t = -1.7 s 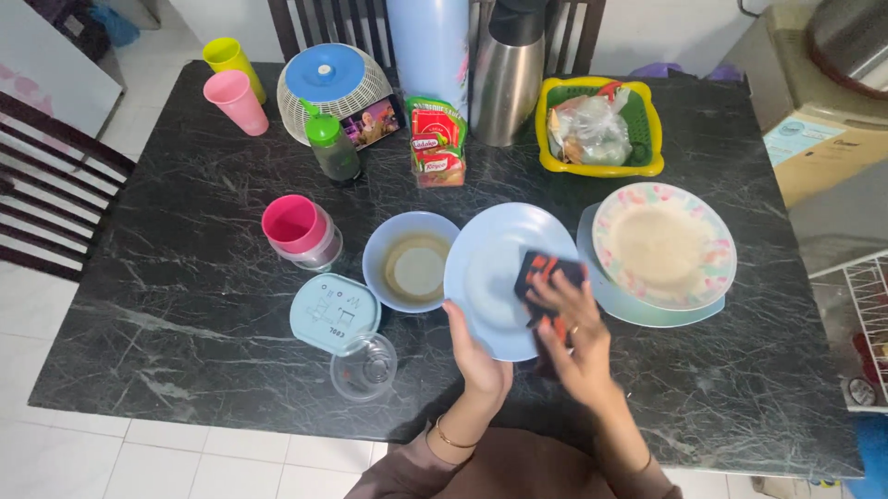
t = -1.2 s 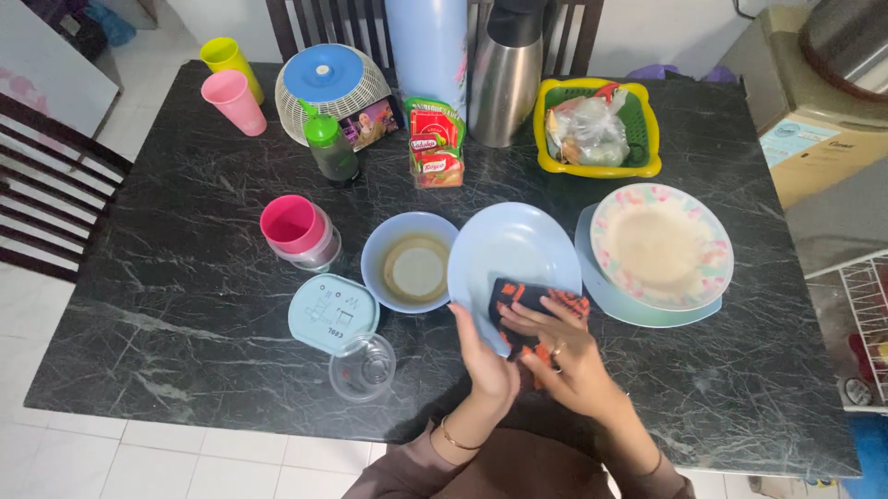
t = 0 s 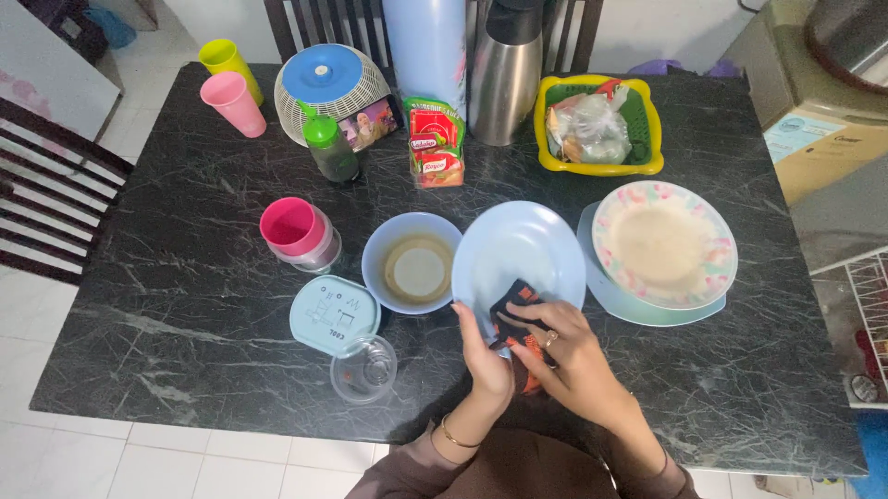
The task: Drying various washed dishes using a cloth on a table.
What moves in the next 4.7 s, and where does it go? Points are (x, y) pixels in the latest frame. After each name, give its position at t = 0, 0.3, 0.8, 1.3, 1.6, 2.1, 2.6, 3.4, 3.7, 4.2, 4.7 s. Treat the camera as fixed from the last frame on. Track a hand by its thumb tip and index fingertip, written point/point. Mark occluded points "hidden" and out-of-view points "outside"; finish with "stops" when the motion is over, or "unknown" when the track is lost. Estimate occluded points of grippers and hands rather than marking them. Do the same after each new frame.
light blue plate: (519, 276) (530, 283) (542, 280) (523, 279) (532, 278) (537, 276) (529, 276) (519, 279) (538, 282) (543, 289) (540, 291)
black and orange cloth: (523, 322) (533, 304) (525, 313) (530, 342) (533, 300) (522, 311) (516, 310) (529, 329) (558, 268) (566, 271) (560, 256)
left hand: (456, 308)/(489, 274) (467, 295)/(495, 270) (474, 305)/(497, 284) (461, 304)/(478, 275) (479, 290)/(489, 264) (470, 294)/(486, 271) (461, 295)/(478, 266) (458, 301)/(473, 273) (473, 306)/(486, 272) (494, 309)/(511, 269) (486, 305)/(507, 267)
right hand: (514, 349)/(506, 321) (507, 293)/(518, 282) (515, 304)/(507, 278) (523, 346)/(509, 318) (527, 271)/(527, 252) (511, 306)/(507, 283) (516, 318)/(508, 296) (525, 328)/(512, 312) (554, 262)/(550, 228) (564, 238)/(568, 199) (526, 275)/(518, 233)

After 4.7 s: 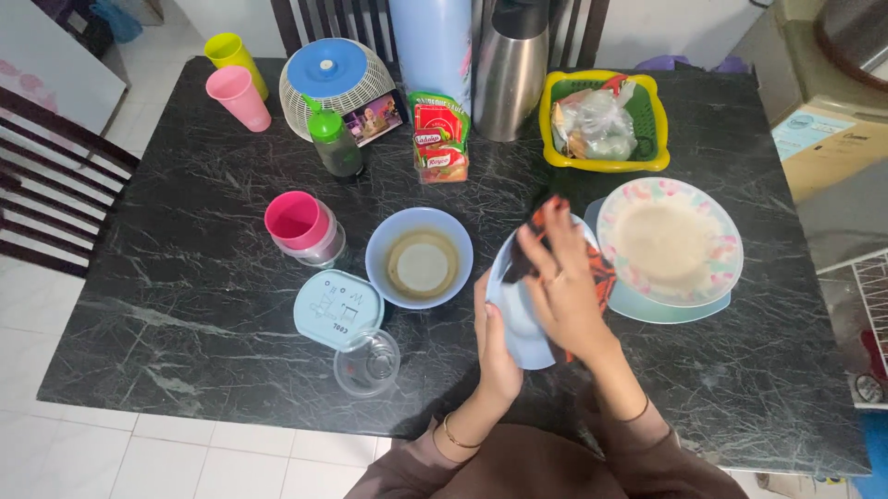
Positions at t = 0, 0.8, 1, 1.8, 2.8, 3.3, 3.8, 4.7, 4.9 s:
light blue plate: (541, 290) (538, 284) (525, 277) (522, 273) (530, 279) (499, 257) (502, 256) (521, 260) (508, 255)
black and orange cloth: (562, 255) (545, 299) (518, 315) (523, 286) (597, 264) (543, 299) (571, 252) (506, 311) (506, 307)
left hand: (487, 303)/(509, 266) (476, 303)/(502, 259) (439, 308)/(479, 268) (477, 309)/(488, 258) (455, 265)/(469, 243) (433, 268)/(437, 265) (440, 288)/(449, 263) (457, 297)/(485, 275) (445, 290)/(462, 258)
right hand: (528, 274)/(520, 232) (515, 301)/(501, 261) (495, 358)/(475, 321) (504, 316)/(493, 277) (578, 270)/(587, 244) (536, 312)/(543, 297) (557, 263)/(557, 240) (512, 333)/(506, 313) (512, 327)/(502, 307)

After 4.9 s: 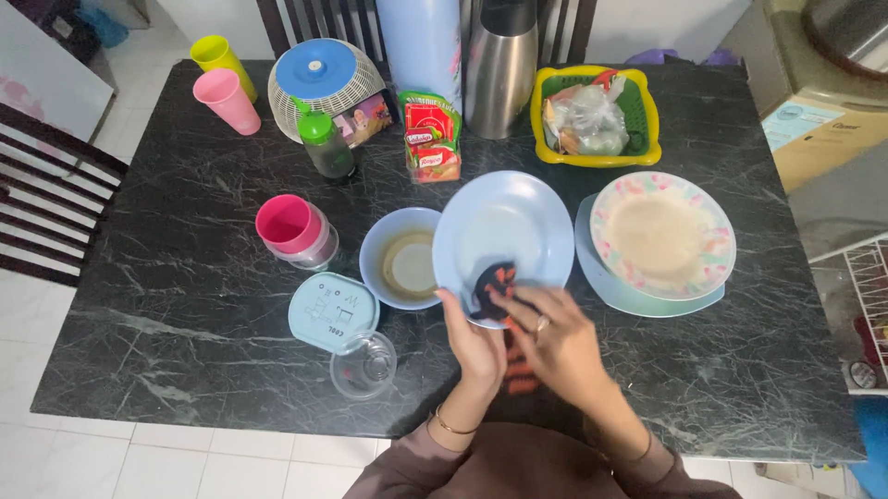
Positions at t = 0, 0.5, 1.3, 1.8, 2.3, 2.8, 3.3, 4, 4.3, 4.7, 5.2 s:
light blue plate: (504, 249) (504, 254) (543, 264) (533, 258) (522, 249) (534, 259) (542, 261) (550, 273) (558, 281) (546, 269) (570, 291)
black and orange cloth: (502, 302) (498, 307) (515, 306) (504, 303) (496, 292) (545, 249) (533, 262) (569, 256) (610, 177) (536, 269) (592, 172)
left hand: (441, 286)/(457, 254) (443, 288)/(456, 264) (475, 296)/(485, 271) (457, 284)/(475, 258) (452, 280)/(474, 259) (486, 280)/(487, 250) (487, 287)/(498, 251) (486, 275)/(489, 265) (489, 278)/(512, 257) (473, 270)/(495, 255) (507, 277)/(538, 268)
right hand: (509, 322)/(499, 302) (516, 328)/(494, 307) (519, 298)/(495, 260) (506, 312)/(483, 278) (497, 315)/(475, 281) (548, 245)/(545, 201) (539, 253)/(527, 204) (580, 240)/(576, 217) (628, 193)/(626, 160) (520, 244)/(487, 235) (609, 155)/(603, 175)

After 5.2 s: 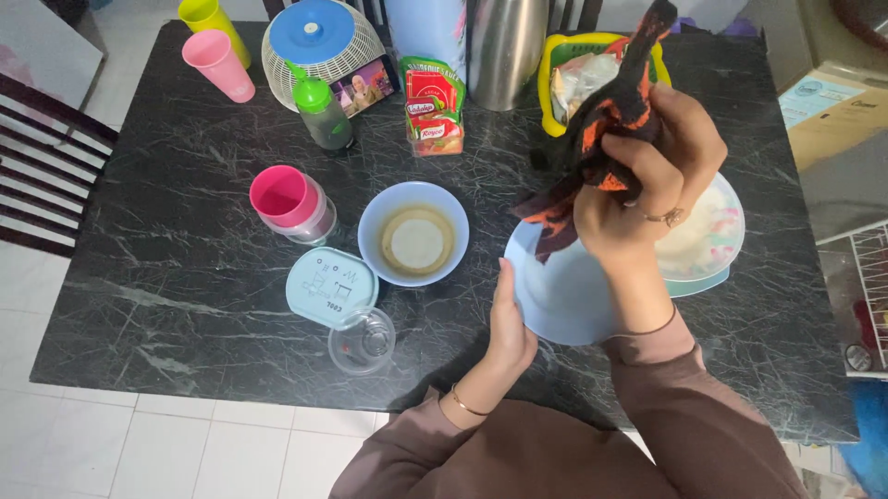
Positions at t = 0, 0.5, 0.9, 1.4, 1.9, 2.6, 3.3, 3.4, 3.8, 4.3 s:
light blue plate: (572, 272) (538, 253) (527, 248) (545, 260) (551, 261) (532, 254) (529, 255) (531, 254) (528, 256) (521, 253)
black and orange cloth: (604, 146) (522, 232) (520, 263) (537, 260) (549, 295) (534, 270) (537, 258) (542, 256) (539, 275) (524, 276)
left hand: (507, 256)/(540, 248) (462, 247)/(494, 229) (450, 243)/(487, 234) (473, 252)/(499, 237) (480, 252)/(506, 237) (462, 256)/(489, 240) (453, 254)/(486, 235) (456, 254)/(489, 234) (451, 248)/(496, 241) (452, 259)/(478, 238)
right hand: (623, 128)/(615, 149) (549, 210)/(533, 203) (496, 327)/(487, 253) (546, 243)/(535, 217) (536, 274)/(558, 265) (479, 304)/(491, 232) (526, 276)/(504, 234) (530, 284)/(492, 239) (491, 306)/(474, 274) (482, 323)/(476, 257)

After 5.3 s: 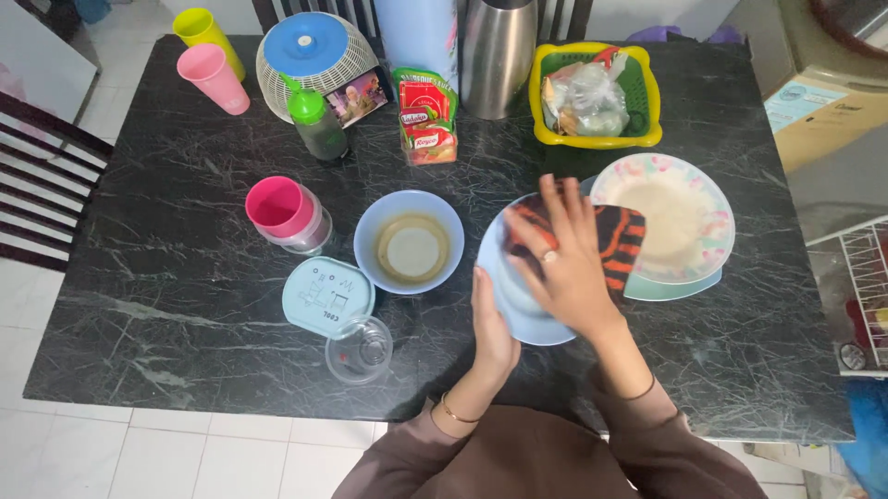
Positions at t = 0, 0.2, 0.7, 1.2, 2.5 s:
black and orange cloth: (574, 238) (541, 274) (540, 254) (537, 236) (548, 290)
left hand: (482, 264)/(502, 246) (443, 263)/(478, 237) (458, 261)/(484, 239) (479, 275)/(490, 258) (462, 277)/(478, 244)
right hand: (510, 256)/(501, 214) (484, 319)/(461, 293) (498, 291)/(489, 240) (498, 267)/(493, 218) (504, 307)/(497, 267)

